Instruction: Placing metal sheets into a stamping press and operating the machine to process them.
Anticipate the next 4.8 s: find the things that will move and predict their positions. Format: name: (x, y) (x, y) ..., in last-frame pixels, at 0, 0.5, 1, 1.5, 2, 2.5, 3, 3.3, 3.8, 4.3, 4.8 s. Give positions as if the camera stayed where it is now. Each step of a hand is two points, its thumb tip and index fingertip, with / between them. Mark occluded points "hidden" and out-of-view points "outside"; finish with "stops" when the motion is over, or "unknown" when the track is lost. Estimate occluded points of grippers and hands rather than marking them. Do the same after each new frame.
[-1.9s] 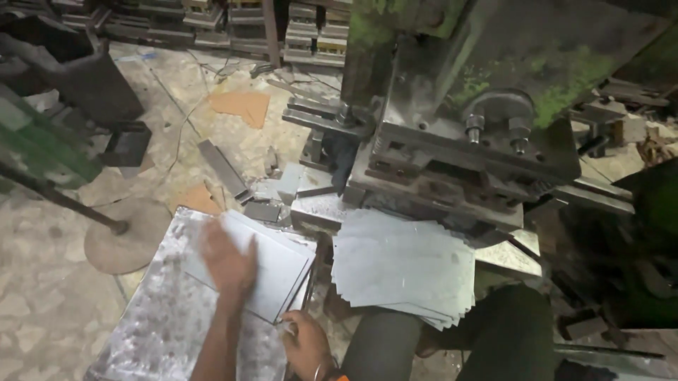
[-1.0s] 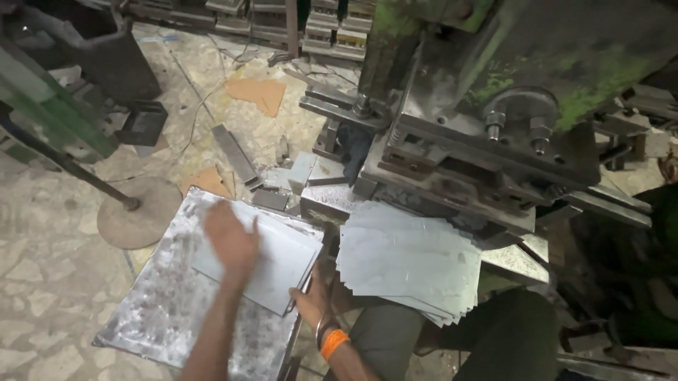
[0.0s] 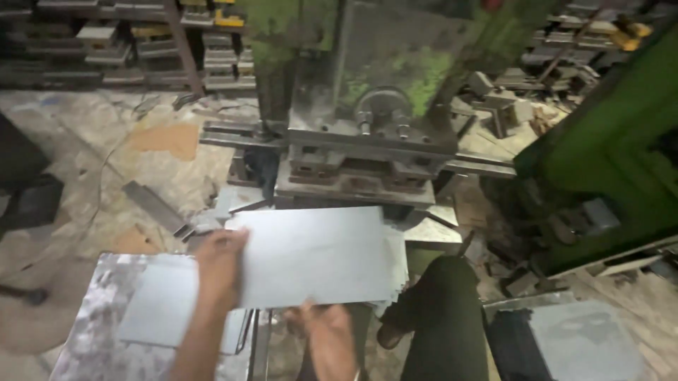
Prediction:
gray metal sheet: (309, 257) (346, 205) (359, 170) (358, 170) (357, 170) (356, 174) (361, 172) (362, 176) (349, 233) (358, 244) (351, 242)
left hand: (243, 236)/(241, 237) (283, 222)/(297, 225) (286, 244)/(294, 241) (281, 248)/(291, 247) (264, 250)/(274, 247) (263, 253)/(268, 247) (261, 252)/(267, 249) (258, 256)/(266, 254) (281, 246)/(294, 237) (297, 270)/(302, 254) (291, 269)/(287, 255)
right hand: (308, 304)/(312, 315) (372, 213)/(381, 225) (357, 167)/(354, 176) (361, 174)/(355, 187) (356, 180)/(351, 191) (357, 181)/(351, 191) (364, 181)/(358, 181) (367, 184)/(364, 181) (361, 267)/(363, 279) (377, 284)/(377, 291) (367, 282)/(367, 290)

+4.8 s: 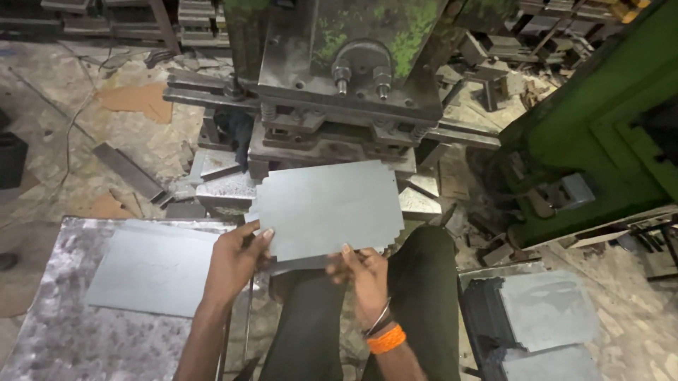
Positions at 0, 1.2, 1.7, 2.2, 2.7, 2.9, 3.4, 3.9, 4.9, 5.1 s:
gray metal sheet: (329, 211) (321, 227) stops
gray metal sheet: (155, 271) (155, 271) (155, 271) (169, 276) (151, 274) (161, 271) (146, 291) (149, 284) (138, 280) (135, 280)
left hand: (267, 236)/(264, 222) (277, 236)/(250, 206) (179, 241)/(140, 231) (119, 269)/(88, 278) (86, 273)/(82, 274) (92, 277)/(74, 260) (152, 253)/(102, 248) (134, 240)/(99, 244) (102, 242)/(85, 238) (102, 245)/(81, 240)
right hand: (344, 250)/(344, 258) (351, 253)/(376, 225) (336, 256)/(337, 245) (224, 334)/(199, 300) (230, 288)/(232, 274) (251, 285)/(251, 277) (251, 286)/(240, 279) (232, 314)/(203, 292) (225, 327)/(204, 295) (226, 326)/(206, 296)

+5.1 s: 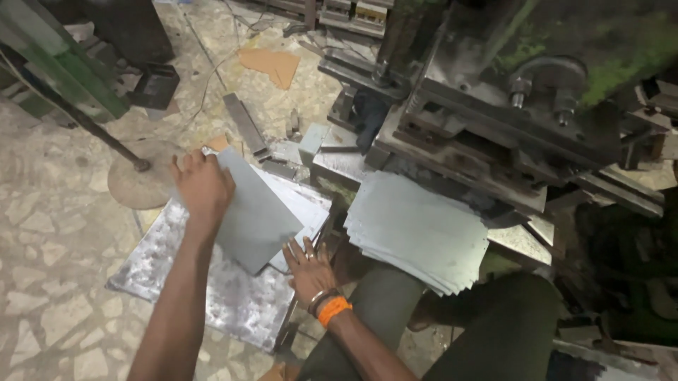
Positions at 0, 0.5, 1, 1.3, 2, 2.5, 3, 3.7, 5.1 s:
gray metal sheet: (244, 212) (238, 210) (344, 206) (424, 231) (494, 187) (503, 149) (511, 154) (514, 149) (478, 210)
gray metal sheet: (300, 212) (300, 212) (300, 212) (300, 212) (300, 212) (300, 212) (300, 212) (300, 212) (242, 227)
left hand: (226, 172)/(212, 162) (213, 168)/(204, 160) (267, 205)/(268, 192) (345, 228)/(349, 206) (374, 213)/(388, 208) (379, 215)/(388, 214) (425, 225)/(432, 224) (422, 227)/(428, 226) (199, 210)/(192, 213)
right hand: (293, 283)/(285, 249) (283, 272)/(287, 242) (361, 235)/(356, 232) (417, 264)/(421, 268) (450, 224)/(452, 231) (476, 163)/(474, 160) (479, 162)/(470, 171) (474, 163)/(466, 169) (452, 248)/(444, 247)

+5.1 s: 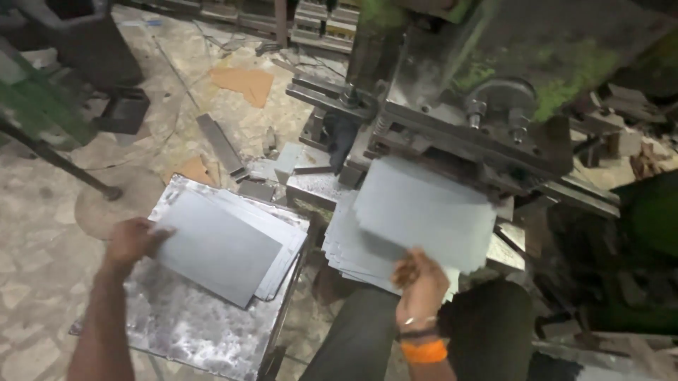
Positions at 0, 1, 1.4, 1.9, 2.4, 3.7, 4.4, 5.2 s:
gray metal sheet: (424, 214) (391, 244) (391, 244) (391, 244) (391, 244) (391, 244) (391, 244) hidden
gray metal sheet: (215, 247) (442, 207) (447, 161) (449, 161) (458, 162) (461, 161) (434, 191) (416, 268)
gray metal sheet: (281, 246) (281, 246) (281, 246) (281, 246) (281, 246) (281, 246) (234, 244) (256, 216)
left hand: (168, 232)/(160, 236) (382, 200)/(374, 193) (355, 188)/(361, 187) (349, 211)/(353, 211) (350, 218)/(357, 217) (369, 225)/(373, 226) (230, 215)/(195, 206) (187, 210)/(185, 206)
right hand: (420, 251)/(413, 251) (440, 237)/(438, 246) (439, 167)/(424, 174) (445, 164)/(433, 172) (449, 166)/(438, 175) (436, 169)/(428, 177) (436, 209)/(432, 209) (361, 300)/(352, 311)

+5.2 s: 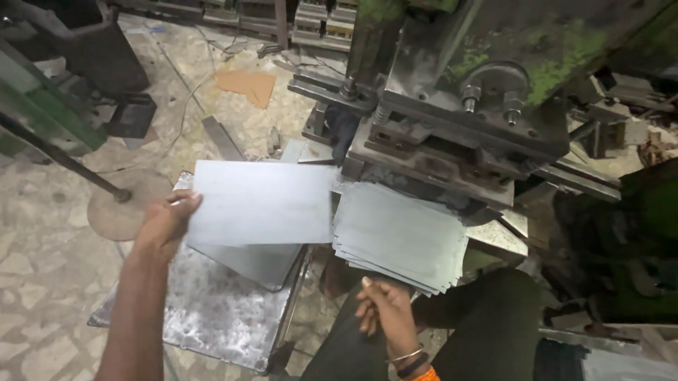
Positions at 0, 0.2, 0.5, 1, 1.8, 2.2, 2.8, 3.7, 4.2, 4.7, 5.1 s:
gray metal sheet: (263, 202) (321, 207) (414, 216) (425, 181) (428, 149) (434, 145) (435, 152) (436, 161) (401, 222) (372, 229) (372, 229)
gray metal sheet: (257, 261) (257, 261) (257, 261) (257, 261) (257, 261) (257, 261) (257, 261) (257, 261) (220, 217) (404, 200) (465, 162)
left hand: (196, 200)/(194, 196) (253, 198)/(250, 194) (351, 199)/(346, 194) (351, 211)/(362, 212) (396, 223)/(400, 224) (395, 224)/(399, 226) (318, 207)/(319, 203) (279, 218)/(268, 195) (184, 185)/(173, 199) (315, 179)/(312, 174) (350, 163)/(361, 167)
right hand: (367, 285)/(358, 296) (352, 287)/(352, 261) (419, 258)/(424, 277) (416, 212)/(415, 214) (443, 158)/(436, 157) (439, 156)/(433, 164) (438, 163)/(434, 171) (441, 166)/(438, 169) (409, 255)/(394, 271) (366, 272)/(373, 246) (429, 194)/(432, 197)

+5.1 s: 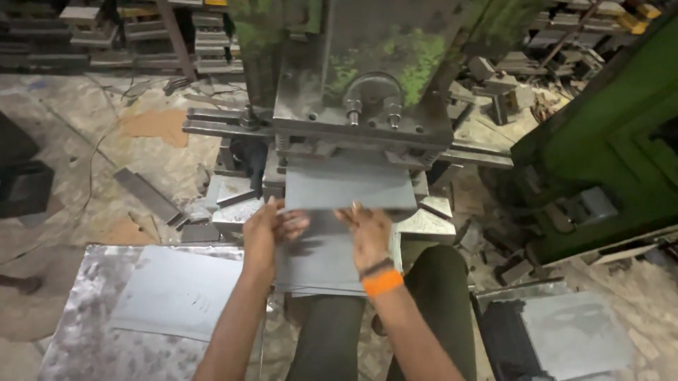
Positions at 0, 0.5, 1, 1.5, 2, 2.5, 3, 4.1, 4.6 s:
gray metal sheet: (347, 184) (347, 157) (354, 156) (353, 158) (349, 162) (352, 160) (355, 225) (352, 247) (352, 247)
gray metal sheet: (178, 291) (178, 291) (178, 291) (178, 291) (178, 291) (178, 291) (185, 299) (191, 311) (178, 322)
left hand: (269, 199)/(284, 199) (276, 235)/(286, 232) (280, 245)/(290, 242) (274, 248)/(287, 245) (270, 252)/(280, 246) (243, 246)/(254, 244) (171, 277)/(121, 292) (177, 275)/(141, 276) (156, 282)/(127, 300)
right hand: (357, 205)/(360, 208) (354, 164)/(350, 166) (356, 166)/(350, 176) (352, 169)/(344, 179) (353, 170)/(346, 182) (357, 164)/(353, 166) (360, 266)/(349, 283) (270, 322)/(278, 301) (257, 331)/(255, 298)

